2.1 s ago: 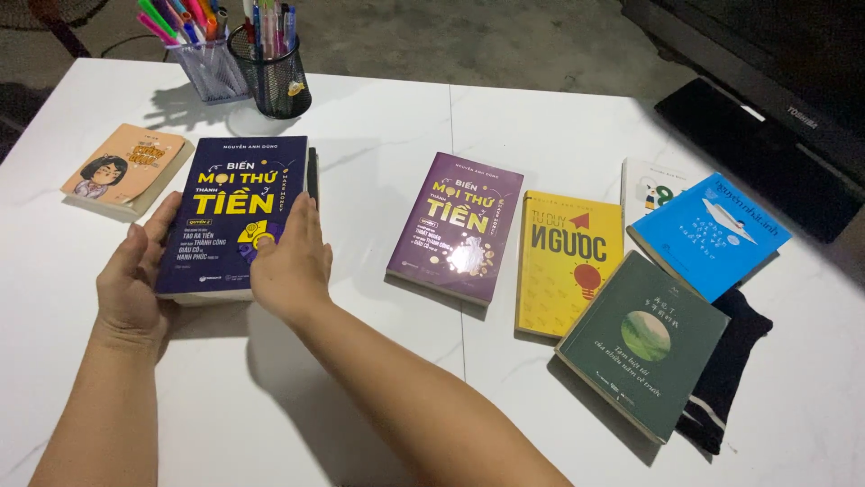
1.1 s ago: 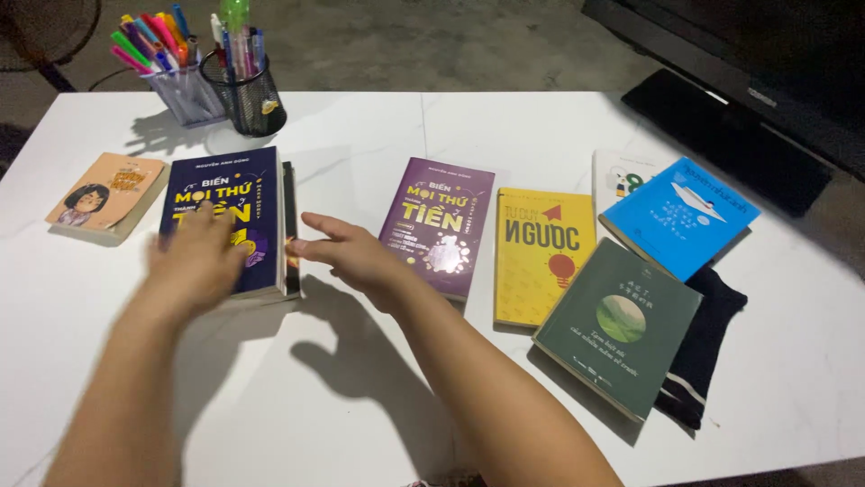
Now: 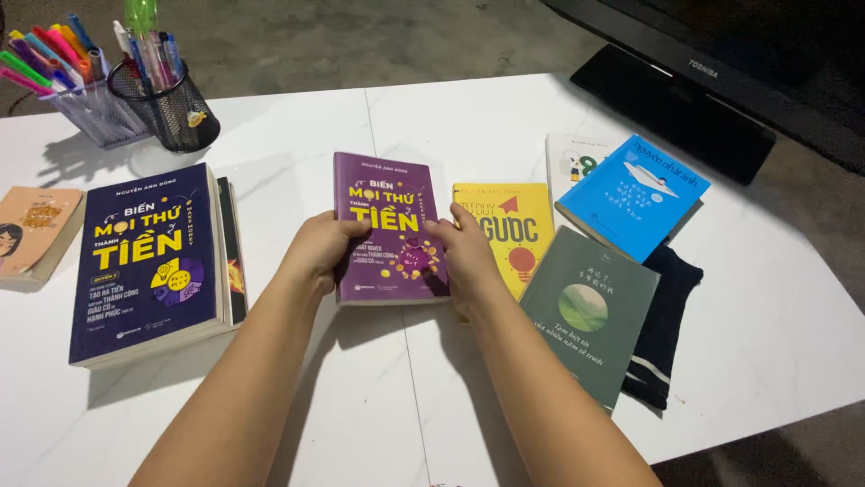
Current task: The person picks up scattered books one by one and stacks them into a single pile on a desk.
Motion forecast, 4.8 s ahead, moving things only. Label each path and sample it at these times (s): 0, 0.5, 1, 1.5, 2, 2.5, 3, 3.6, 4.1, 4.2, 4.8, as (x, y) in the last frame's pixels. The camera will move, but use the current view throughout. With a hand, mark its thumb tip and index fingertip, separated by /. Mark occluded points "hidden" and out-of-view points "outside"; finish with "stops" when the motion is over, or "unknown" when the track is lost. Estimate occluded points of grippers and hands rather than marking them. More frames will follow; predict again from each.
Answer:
purple 'Biến Mọi Thứ Thành Tiền' book: (388, 229) (377, 193) (369, 205) (168, 238) (135, 250) (133, 257) (126, 261) (131, 258) stops
yellow 'Tư Duy Ngược' book: (506, 234) (506, 234) (506, 234) (506, 234) (506, 234) (506, 234) (506, 234) (506, 234) (506, 234) (506, 234) (491, 247)
left hand: (366, 220)/(373, 218) (342, 208)/(351, 183) (321, 211)/(335, 207) (83, 242)/(91, 229) (60, 308)/(47, 279) outside/(66, 264) outside/(64, 257) (115, 289)/(49, 263) (291, 273)/(253, 220) (333, 280)/(300, 220) (465, 277)/(445, 228)
right hand: (432, 226)/(451, 210) (424, 188)/(414, 177) (415, 191)/(404, 197) (226, 229)/(222, 203) (189, 262)/(193, 227) (189, 265)/(206, 221) (179, 275)/(214, 226) (183, 283)/(217, 234) (300, 251)/(293, 238) (342, 233)/(336, 217) (567, 234)/(576, 215)

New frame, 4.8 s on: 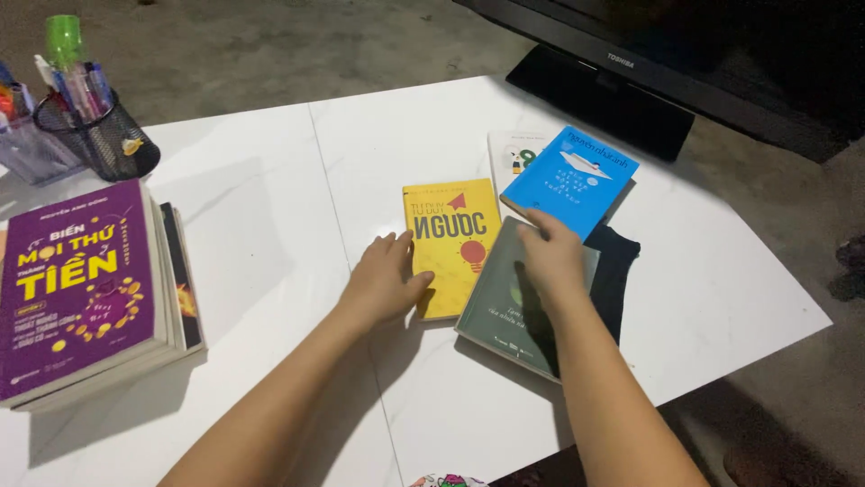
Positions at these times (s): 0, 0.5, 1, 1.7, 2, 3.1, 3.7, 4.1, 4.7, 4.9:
yellow 'Tư Duy Ngược' book: (453, 246) (453, 235) (412, 180) (265, 202) (135, 239) (84, 276) (62, 276) stops
bright blue paper-plane book: (570, 181) (570, 181) (570, 181) (570, 181) (570, 181) (570, 181) (570, 181) (570, 181) (575, 165) (571, 163)
dark green book with round landscape: (516, 300) (516, 300) (516, 300) (516, 300) (516, 300) (516, 300) (516, 300) (502, 291) (353, 232) (352, 231)
left hand: (428, 277)/(405, 231) (424, 231)/(437, 235) (386, 217)/(386, 196) (225, 221)/(217, 198) (45, 244)/(4, 219) (16, 325)/outside (413, 272)/(395, 235) (461, 289)/(459, 244) (301, 244)/(296, 206) (327, 252)/(308, 218)
right hand: (521, 227)/(528, 209) (506, 245)/(512, 217) (482, 241)/(505, 190) (314, 211)/(311, 186) (188, 234)/(197, 207) (142, 271)/(148, 244) (510, 229)/(542, 200) (498, 236)/(522, 214) (541, 196)/(541, 170) (537, 211)/(527, 166)

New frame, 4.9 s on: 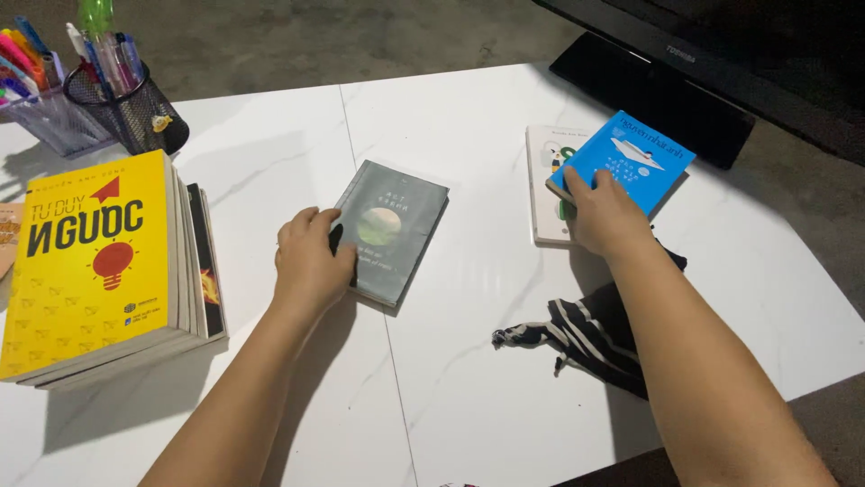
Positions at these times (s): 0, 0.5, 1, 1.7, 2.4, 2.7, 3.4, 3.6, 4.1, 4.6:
white 'Tư Duy Mở' book: (551, 180) (551, 180) (551, 180) (571, 184) (527, 167) (444, 233) (195, 251) (142, 259) (64, 280) (84, 278)
bright blue paper-plane book: (623, 169) (628, 162) (457, 185) (449, 207) stops
dark green book with round landscape: (383, 231) (382, 226) (352, 220) (341, 233) stops
left hand: (353, 250)/(335, 213) (422, 273)/(394, 217) (391, 239)/(362, 205) (461, 271)/(452, 222) (433, 220)/(441, 199) (400, 272)/(405, 239) (70, 274)/(28, 244) (16, 293)/(4, 267) (16, 328)/(7, 264) (29, 328)/outside
right hand: (575, 216)/(568, 168) (613, 208)/(614, 186) (464, 253)/(465, 225) (565, 209)/(611, 207) (536, 217)/(528, 200) (470, 278)/(463, 250) (257, 241)/(259, 208) (202, 250)/(211, 215) (124, 275)/(169, 215) (137, 274)/(180, 218)

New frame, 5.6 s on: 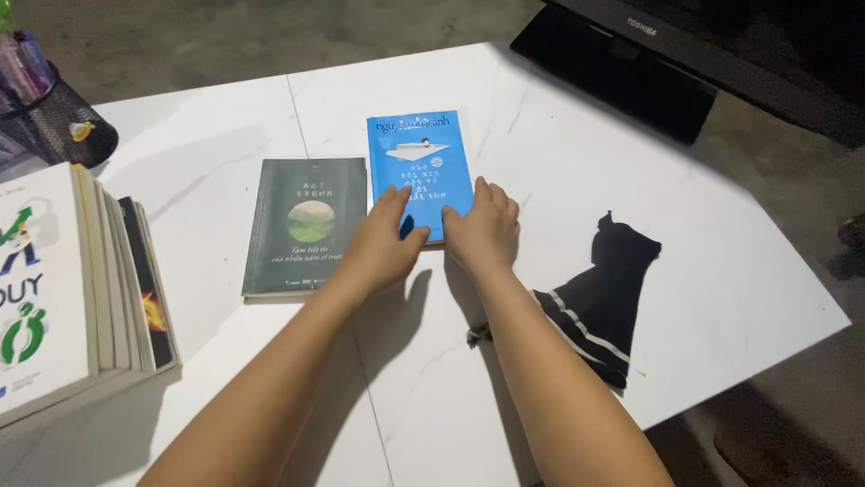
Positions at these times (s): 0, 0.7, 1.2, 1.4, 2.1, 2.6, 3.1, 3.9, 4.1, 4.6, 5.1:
bright blue paper-plane book: (422, 176) (417, 175) (433, 166) (394, 158) (133, 234) (26, 286) outside stops
dark green book with round landscape: (308, 226) (308, 226) (308, 226) (308, 226) (308, 226) (308, 226) (308, 226) (309, 220) (306, 208) (142, 238) outside
left hand: (425, 229)/(404, 184) (398, 188)/(381, 167) (387, 198)/(365, 174) (333, 186)/(319, 162) outside outside (170, 292)/(74, 219) (282, 233)/(239, 208) (271, 237)/(244, 196) (81, 276)/(48, 222) outside
right hand: (447, 212)/(485, 180) (439, 182)/(440, 186) (466, 174)/(455, 173) (431, 162)/(425, 148) (163, 249)/(201, 185) (46, 295)/(104, 219) (279, 209)/(315, 181) (364, 225)/(373, 217) (372, 223)/(382, 218) (249, 233)/(251, 188) (96, 302)/(123, 228)

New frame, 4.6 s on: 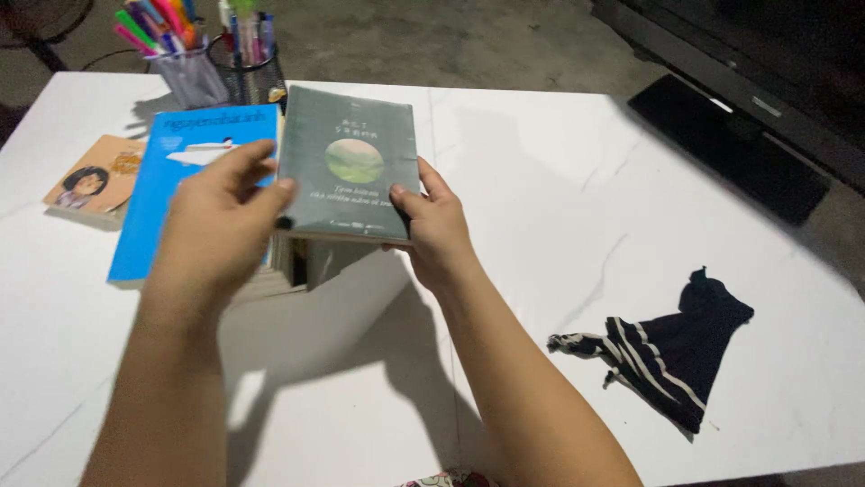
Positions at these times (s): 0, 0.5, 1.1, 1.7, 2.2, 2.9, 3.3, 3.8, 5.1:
black book with flame cover: (300, 264) (300, 264) (300, 264) (300, 264) (300, 264) (300, 264) (300, 264) (300, 264) (286, 220)
bright blue paper-plane book: (182, 169) (182, 169) (182, 169) (182, 169) (182, 169) (182, 169) (182, 169) (182, 169) (212, 119)
dark green book with round landscape: (351, 164) (200, 199) (138, 204) (128, 193) (128, 193) (128, 193) (128, 193) (128, 193) (237, 198)
small orange cartoon-girl book: (97, 179) (97, 179) (97, 179) (90, 168) (82, 161) (103, 107) (189, 148) (215, 196) (173, 208)
left hand: (288, 185)/(271, 142) (108, 229)/(126, 195) (112, 229)/(121, 195) (132, 203)/(87, 174) (51, 174)/(51, 184) outside (63, 118)/(94, 132) (181, 209)/(175, 188) (62, 277)/(154, 240)
right hand: (395, 188)/(397, 155) (274, 212)/(298, 163) (203, 220)/(245, 171) (210, 216)/(243, 166) (225, 212)/(250, 168) (193, 166)/(249, 119) (260, 169)/(242, 164) (242, 210)/(274, 168) (293, 242)/(269, 249)

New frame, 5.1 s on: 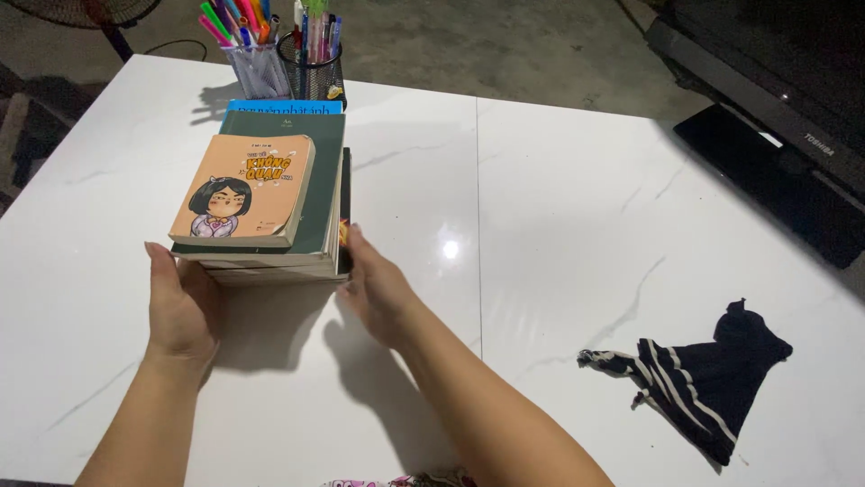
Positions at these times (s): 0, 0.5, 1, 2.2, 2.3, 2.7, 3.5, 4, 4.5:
black book with flame cover: (345, 210) (317, 188) (266, 172) (223, 132) (223, 133) (226, 148) (223, 134) (213, 117) (209, 119)
bright blue paper-plane book: (285, 107) (258, 95) (201, 83) (166, 46) (172, 45) (141, 44) (149, 40) hidden hidden
dark green book with round landscape: (315, 183) (285, 161) (218, 145) (174, 107) (177, 104) (185, 103) (172, 100) (157, 78) (151, 70)
small orange cartoon-girl book: (245, 188) (213, 173) (143, 156) (96, 109) (101, 108) (107, 109) (92, 101) (78, 76) (79, 67)
left hand: (148, 242)/(224, 216) (103, 222)/(192, 198) (95, 260)/(158, 226) (84, 179)/(156, 164) (91, 175)/(159, 161) (143, 195)/(212, 212) (104, 170)/(142, 141) (88, 145)/(130, 117) (84, 137)/(135, 122)
right hand: (352, 231)/(323, 236) (312, 207)/(298, 212) (245, 197)/(231, 207) (196, 162)/(221, 156) (206, 162)/(218, 157) (293, 188)/(278, 206) (393, 202)/(371, 211) stops

